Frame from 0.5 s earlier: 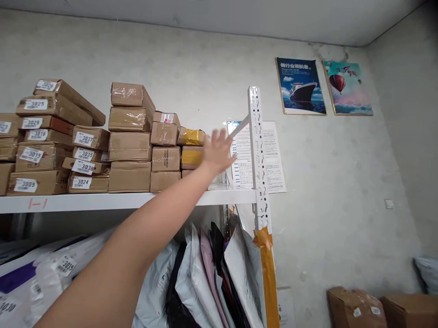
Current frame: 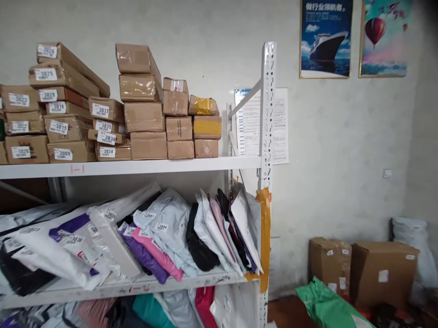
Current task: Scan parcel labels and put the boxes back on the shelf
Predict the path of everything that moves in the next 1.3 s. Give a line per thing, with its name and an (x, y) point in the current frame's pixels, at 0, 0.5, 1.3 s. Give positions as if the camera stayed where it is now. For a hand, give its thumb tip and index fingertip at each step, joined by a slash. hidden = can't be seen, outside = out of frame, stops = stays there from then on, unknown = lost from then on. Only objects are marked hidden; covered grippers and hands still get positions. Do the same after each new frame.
left hand: (220, 270)/(243, 264) outside outside

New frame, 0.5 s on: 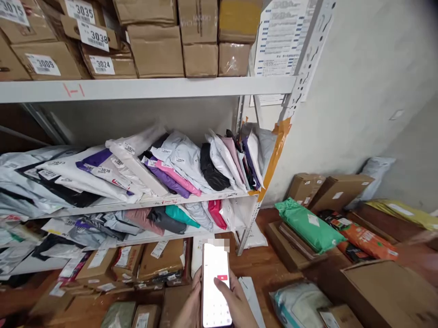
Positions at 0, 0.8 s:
smartphone: (216, 285) (197, 303)
left hand: (196, 275)/(206, 259) (181, 300)/(193, 273)
right hand: (217, 275)/(215, 266) (201, 265)/(200, 262)

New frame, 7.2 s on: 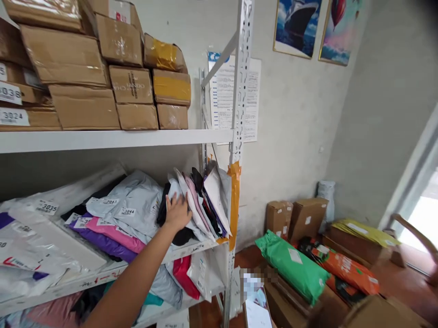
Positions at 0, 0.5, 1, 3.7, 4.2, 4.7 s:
smartphone: hidden (183, 204) (202, 195) hidden hidden (188, 223)
pale grey plastic mailer bag: (179, 200) (178, 182) (177, 210) (163, 202) stops
left hand: (190, 210)/(187, 197) (192, 198)/(183, 192) (168, 197)/(161, 189) (180, 200)/(191, 194) stops

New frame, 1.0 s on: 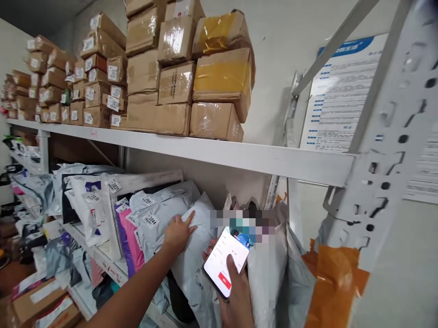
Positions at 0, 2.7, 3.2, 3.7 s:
smartphone: (227, 261) hidden hidden (185, 296)
pale grey plastic mailer bag: (195, 251) (185, 228) stops
left hand: (193, 224)/(192, 210) (204, 239)/(222, 240) stops

